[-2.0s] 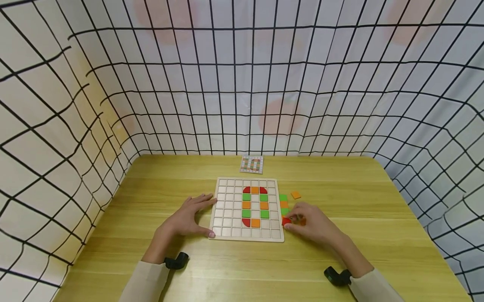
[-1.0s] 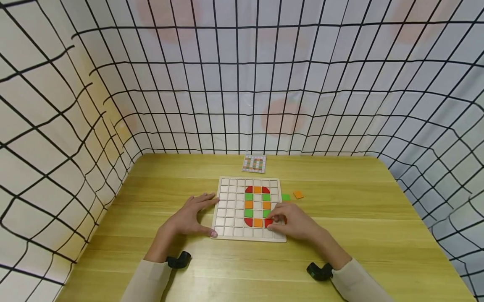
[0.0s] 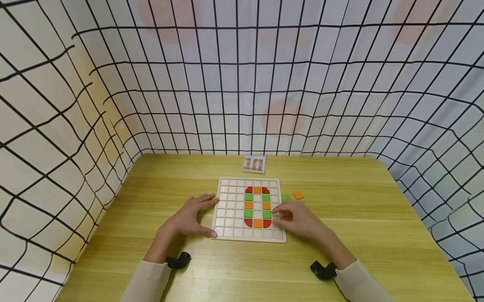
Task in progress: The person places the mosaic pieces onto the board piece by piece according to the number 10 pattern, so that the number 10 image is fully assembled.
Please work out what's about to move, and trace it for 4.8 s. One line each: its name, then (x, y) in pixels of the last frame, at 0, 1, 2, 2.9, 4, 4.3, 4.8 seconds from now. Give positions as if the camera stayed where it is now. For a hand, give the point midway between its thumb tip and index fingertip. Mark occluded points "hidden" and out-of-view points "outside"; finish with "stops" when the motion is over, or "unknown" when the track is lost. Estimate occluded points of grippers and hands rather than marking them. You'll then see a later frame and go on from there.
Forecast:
orange square tile: (298, 195) (298, 195) (295, 194) (251, 187) (225, 188) stops
right hand: (276, 219) (301, 196) (298, 195) (255, 189) (229, 188) (228, 188) (232, 187)

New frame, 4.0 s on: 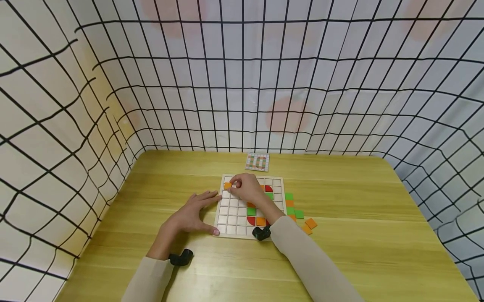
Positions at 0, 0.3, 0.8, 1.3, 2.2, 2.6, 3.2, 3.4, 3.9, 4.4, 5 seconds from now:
green square tile: (299, 215) (299, 215) (299, 215) (299, 215) (299, 215) (299, 215) (300, 212) (299, 212) (296, 206) (277, 193) (249, 188)
right hand: (232, 186) (231, 186) (235, 184) (259, 188) (295, 201) (301, 210) (301, 213) (301, 212) (298, 206) (279, 195) (253, 189)

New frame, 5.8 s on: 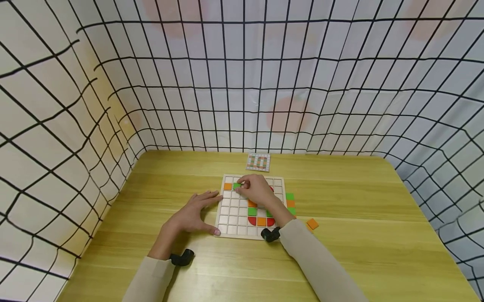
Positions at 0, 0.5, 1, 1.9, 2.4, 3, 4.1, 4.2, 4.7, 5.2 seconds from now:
orange square tile: (312, 224) (312, 224) (312, 224) (312, 224) (312, 224) (313, 224) (302, 211) (298, 208) (276, 199) (253, 196)
right hand: (239, 186) (239, 187) (252, 188) (301, 206) (312, 218) (313, 224) (303, 212) (299, 210) (277, 201) (254, 198)

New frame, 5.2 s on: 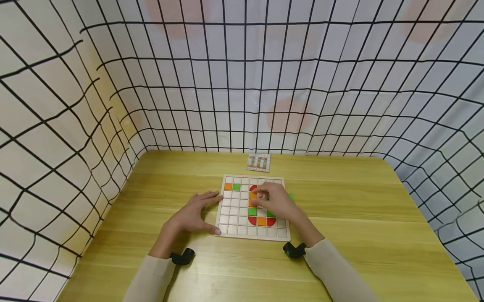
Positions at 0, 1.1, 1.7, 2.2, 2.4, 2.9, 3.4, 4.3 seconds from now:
orange square tile: (253, 195) (235, 194) stops
right hand: (255, 198) (237, 194) (241, 192) (265, 195) (277, 198) (295, 202) (298, 201) (302, 198)

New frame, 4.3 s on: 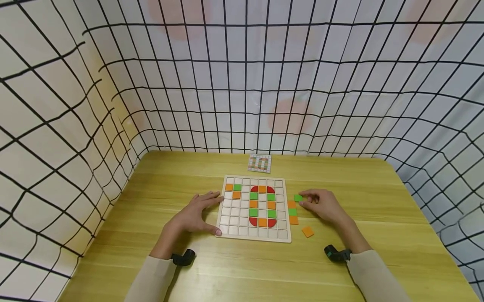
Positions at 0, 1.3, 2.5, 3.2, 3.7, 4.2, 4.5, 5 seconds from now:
green square tile: (298, 198) (266, 195) (236, 202) stops
right hand: (303, 199) (269, 197) (240, 203) (241, 203) (255, 203) (284, 207) (297, 212) (307, 226)

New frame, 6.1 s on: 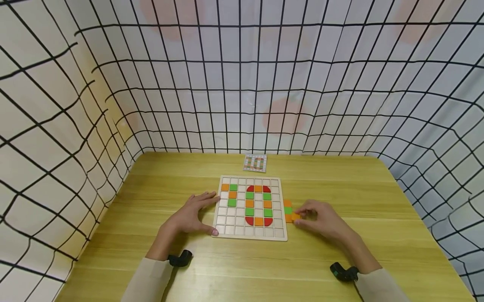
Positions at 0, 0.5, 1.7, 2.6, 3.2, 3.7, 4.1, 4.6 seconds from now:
orange square tile: (296, 216) (281, 210) (234, 209) (231, 211) stops
right hand: (297, 218) (283, 212) (236, 210) (232, 211) (244, 208) (272, 206) (289, 205) (300, 206)

